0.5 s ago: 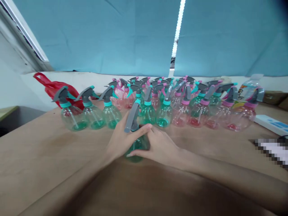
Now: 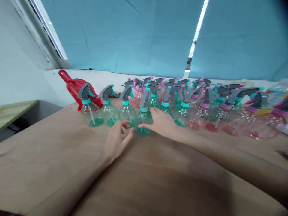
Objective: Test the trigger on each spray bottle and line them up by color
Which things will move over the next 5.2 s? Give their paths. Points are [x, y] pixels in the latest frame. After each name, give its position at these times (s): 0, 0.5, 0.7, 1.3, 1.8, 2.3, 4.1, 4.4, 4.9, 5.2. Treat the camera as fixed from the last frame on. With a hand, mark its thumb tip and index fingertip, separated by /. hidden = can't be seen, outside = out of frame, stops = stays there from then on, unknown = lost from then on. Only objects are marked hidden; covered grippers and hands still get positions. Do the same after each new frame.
green spray bottle with gray trigger: [144, 116] [146, 111] [145, 111] [145, 110] [145, 106] stops
green spray bottle with gray trigger: [166, 108] [166, 108] [166, 108] [166, 108] [166, 108] [163, 111] hidden [209, 135] stops
left hand: [132, 130]/[130, 125] [138, 138]/[138, 134] [132, 119]/[121, 113] [132, 115]/[120, 109] [129, 120]/[120, 112] [154, 147]/[150, 142] unknown
right hand: [140, 125]/[146, 111] [142, 117]/[151, 109] [142, 118]/[150, 108] [141, 117]/[149, 106] [159, 114]/[160, 112] [158, 112]/[165, 108] [216, 166]/[203, 142] stops

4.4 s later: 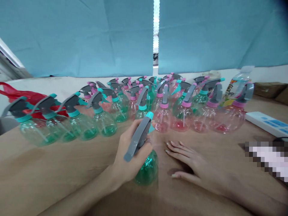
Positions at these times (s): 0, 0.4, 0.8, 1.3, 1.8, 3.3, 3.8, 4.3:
left hand: [149, 142]/[151, 130] [149, 142]/[151, 132] [149, 141]/[149, 139] [151, 139]/[148, 140] [150, 139]/[150, 136] stops

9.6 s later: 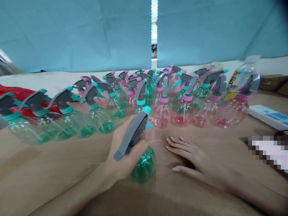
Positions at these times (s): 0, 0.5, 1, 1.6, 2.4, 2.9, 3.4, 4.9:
green spray bottle with gray trigger: [140, 152] [141, 150] [141, 151] [141, 151] [140, 151] [141, 154] [131, 153] [120, 116]
left hand: [144, 138]/[144, 137] [145, 134]/[150, 128] [147, 134]/[151, 126] [147, 133]/[152, 124] [144, 137]/[147, 131] [145, 137]/[148, 129] [135, 130]/[136, 126] [99, 156]/[101, 151]

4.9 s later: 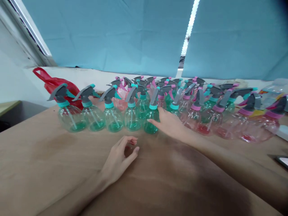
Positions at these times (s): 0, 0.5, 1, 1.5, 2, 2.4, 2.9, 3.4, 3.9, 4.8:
green spray bottle with gray trigger: [174, 109] [174, 109] [173, 113] [176, 121] [202, 156] [220, 172] [205, 151] [208, 150] [211, 148] [210, 147]
left hand: [137, 147]/[137, 143] [137, 146]/[137, 143] [137, 149]/[137, 146] [161, 151]/[160, 148] [226, 141]/[205, 117] [229, 150]/[222, 137] [206, 134]/[204, 135] [208, 136]/[207, 137] [213, 133]/[209, 133] [211, 133]/[209, 134]
right hand: [150, 119]/[157, 113] [172, 127]/[172, 118] [168, 114]/[177, 105] [172, 124]/[179, 117] [195, 168]/[195, 146] [224, 198]/[202, 155] [211, 171]/[199, 146] stops

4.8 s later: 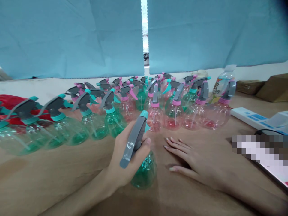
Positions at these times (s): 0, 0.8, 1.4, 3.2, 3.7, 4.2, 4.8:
left hand: [148, 138]/[144, 141] [146, 142]/[148, 142] [148, 141]/[146, 139] [145, 143]/[147, 141] [148, 139]/[145, 141] [148, 141]/[144, 142] [150, 143]/[144, 141]

